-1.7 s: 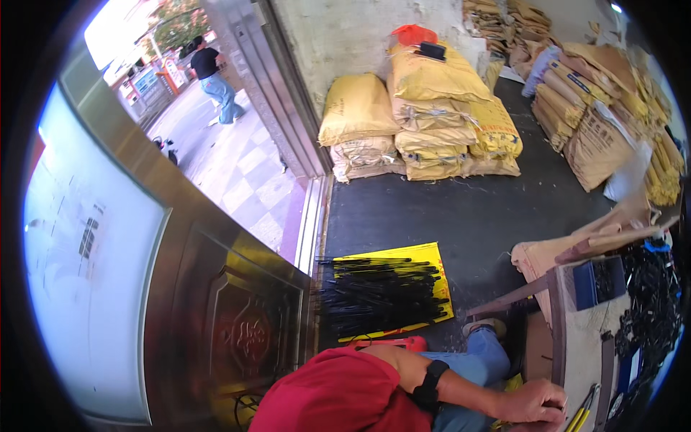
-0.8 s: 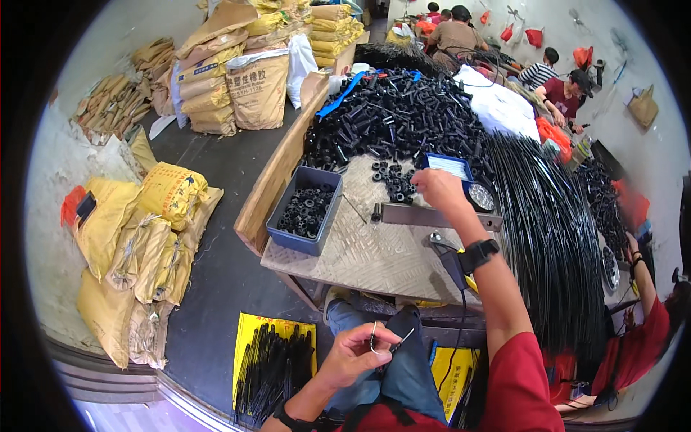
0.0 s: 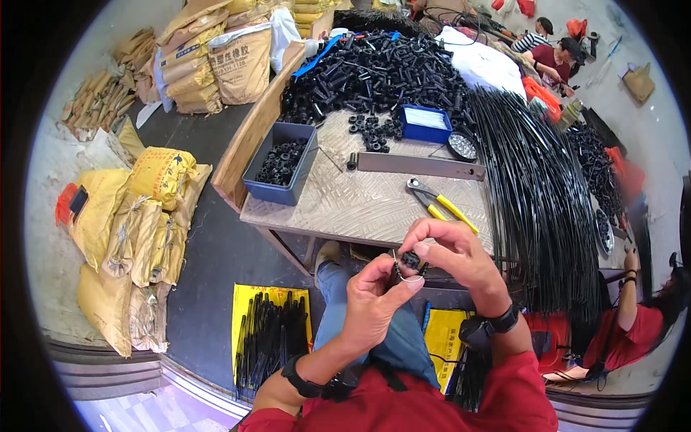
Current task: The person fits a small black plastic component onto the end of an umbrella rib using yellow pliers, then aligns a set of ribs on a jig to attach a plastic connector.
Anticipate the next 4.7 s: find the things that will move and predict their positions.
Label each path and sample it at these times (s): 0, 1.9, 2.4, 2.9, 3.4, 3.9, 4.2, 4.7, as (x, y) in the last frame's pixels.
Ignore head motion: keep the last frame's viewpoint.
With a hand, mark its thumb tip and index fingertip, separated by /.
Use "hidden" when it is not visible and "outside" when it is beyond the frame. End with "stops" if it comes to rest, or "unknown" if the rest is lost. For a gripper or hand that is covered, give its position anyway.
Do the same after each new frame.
small black plastic ring connector: (410, 260) (364, 295) (354, 332) (343, 333) (343, 324) (312, 328) (311, 338) (338, 342)
wire-threaded bundle of black umbrella ribs: (396, 281) (372, 326) (366, 341) (357, 340) (355, 333) (333, 335) (331, 340) (351, 348)
left hand: (418, 282)/(411, 269) (363, 307)/(361, 286) (340, 335)/(352, 317) (335, 343)/(339, 325) (340, 333)/(337, 318) (322, 334)/(316, 302) (328, 348)/(322, 315) (363, 358)/(354, 337)
right hand: (416, 253)/(406, 252) (366, 313)/(379, 303) (357, 341)/(363, 318) (356, 352)/(363, 329) (344, 332)/(356, 311) (334, 334)/(338, 322) (337, 336)/(333, 326) (352, 341)/(346, 335)

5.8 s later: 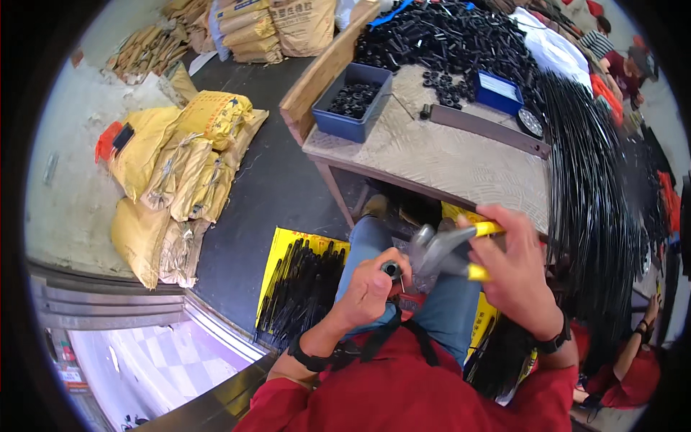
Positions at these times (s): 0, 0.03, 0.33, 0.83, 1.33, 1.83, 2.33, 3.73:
yellow-handled pliers: (459, 251) (462, 255) (476, 267) (461, 296) (466, 345) (465, 342) (456, 293) (551, 118)
small black plastic ring connector: (390, 269) (392, 269) (398, 269) (399, 292) (407, 330) (413, 326) (404, 292) (377, 250)
wire-threaded bundle of black umbrella ribs: (396, 292) (398, 291) (405, 289) (411, 304) (416, 338) (422, 335) (413, 301) (384, 262)
left hand: (387, 283)/(406, 282) (388, 280)/(406, 279) (394, 276)/(407, 272) (410, 323)/(429, 262) (413, 356)/(443, 312) (416, 355)/(450, 311) (430, 316)/(432, 276) (378, 251)/(405, 242)
right hand: (477, 251)/(473, 231) (480, 248)/(473, 226) (481, 256)/(477, 234) (462, 324)/(471, 299) (484, 349)/(467, 339) (484, 361)/(466, 340) (474, 307)/(464, 282) (542, 117)/(544, 125)

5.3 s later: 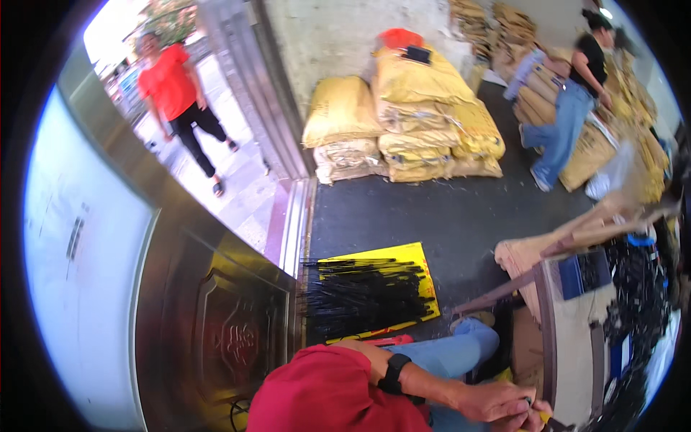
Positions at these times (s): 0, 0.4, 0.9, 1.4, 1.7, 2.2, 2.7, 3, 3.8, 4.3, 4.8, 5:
yellow-handled pliers: (543, 419) (523, 414) (514, 417) (522, 422) (522, 423) (508, 427) (516, 429) (574, 394) (581, 395) stops
small black plastic ring connector: (526, 403) (503, 389) (508, 375) (515, 389) (513, 388) (511, 382) (507, 392) (504, 252) hidden hidden hidden hidden
wire-threaded bundle of black umbrella ribs: hidden (495, 404) (502, 390) (508, 402) (506, 401) (504, 395) (500, 403) (513, 310) (409, 286) hidden hidden hidden
left hand: (523, 410)/(524, 407) (504, 401)/(507, 395) (511, 377)/(512, 382) (519, 398)/(520, 391) (518, 395)/(521, 390) (519, 384)/(512, 396) (512, 395)/(507, 399) (491, 255)/(517, 247) (437, 287)/(441, 272) (462, 319)/(467, 310) (469, 333)/(476, 324) (466, 330)/(471, 322)
right hand: (526, 411)/(530, 407) (502, 397)/(508, 397) (509, 420)/(519, 411) (522, 431)/(541, 412) outside/(542, 421) outside/(512, 428) outside (565, 403)/(577, 397) (586, 425)/(590, 431) (597, 425)/(593, 428) unknown

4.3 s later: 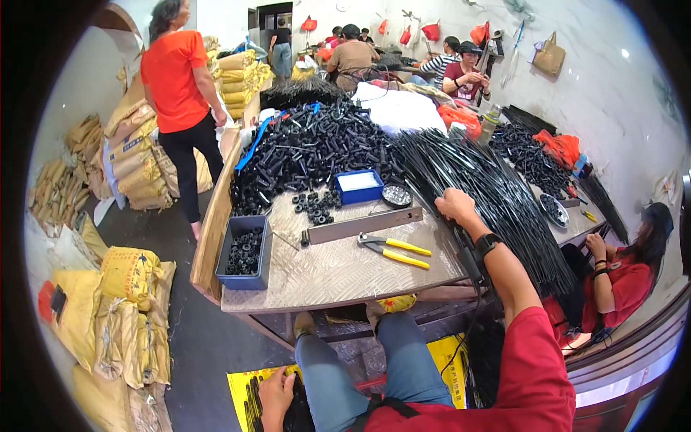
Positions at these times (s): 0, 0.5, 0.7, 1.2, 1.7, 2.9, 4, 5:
loose bundle of black umbrella ribs: (448, 205) (454, 165) (476, 138) (449, 85) (362, 180) (349, 140) (380, 218) (361, 214)
left hand: (292, 377)/(284, 370) (305, 374)/(297, 365) (302, 377)/(294, 369) (319, 372)/(312, 361) (355, 165)/(364, 175) (357, 127)/(370, 133) (379, 186)/(387, 184) (358, 191)/(373, 191)
right hand: (442, 204)/(446, 206) (460, 162)/(461, 160) (474, 140)/(476, 138) (449, 92)/(455, 96) (363, 186)/(367, 163) (500, 122)/(499, 123) (396, 250)/(383, 252) (371, 252)/(364, 248)

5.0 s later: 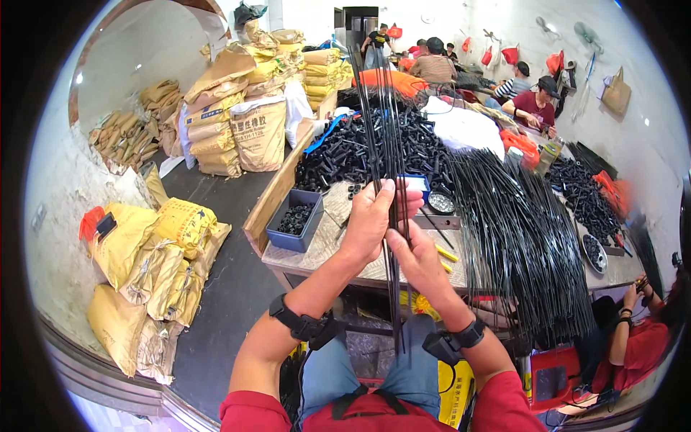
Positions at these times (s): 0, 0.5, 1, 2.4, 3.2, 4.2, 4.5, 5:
loose bundle of black umbrella ribs: (390, 200) (383, 206) (349, 192) (361, 194) (376, 205) (390, 245) (369, 224) (378, 230)
left hand: (391, 180)/(405, 184) (383, 187)/(396, 177) (328, 122)/(352, 128) (381, 208)/(385, 189) (396, 232)/(399, 215) (364, 232)/(359, 210) (384, 232)/(392, 226) (371, 200)/(391, 185)
right hand: (391, 231)/(387, 229) (379, 274)/(371, 273) (423, 350)/(420, 349) (602, 255)/(598, 254) (425, 265)/(426, 260) (392, 261)/(377, 261) (392, 280)/(375, 276) (378, 302)/(370, 301)

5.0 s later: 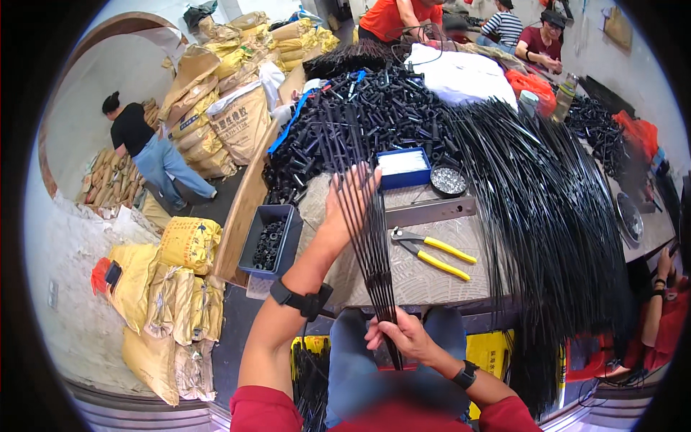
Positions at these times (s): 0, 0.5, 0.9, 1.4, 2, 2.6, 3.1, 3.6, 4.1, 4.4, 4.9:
loose bundle of black umbrella ribs: (369, 238) (368, 238) (364, 264) (380, 282) (384, 277) (382, 278) (383, 279) (381, 275) (385, 271) (382, 271) (380, 264)
left hand: (357, 196)/(378, 172) (355, 183)/(367, 164) (338, 259)/(351, 215) (377, 312)/(392, 277) (381, 295)/(367, 254) (382, 311)/(365, 256) (375, 299)/(363, 254) (384, 304)/(373, 258) (381, 299)/(374, 257) (379, 299)/(372, 256) (368, 285)/(371, 256)
right hand: (382, 329)/(372, 327) (376, 337)/(369, 334) (379, 330)/(372, 328) (410, 327)/(414, 323) (402, 226)/(394, 224) (402, 241)/(412, 240) (388, 248)/(382, 244) (395, 221)/(386, 218) (409, 239)/(413, 240) (388, 227)/(383, 223) (382, 191)/(375, 184)

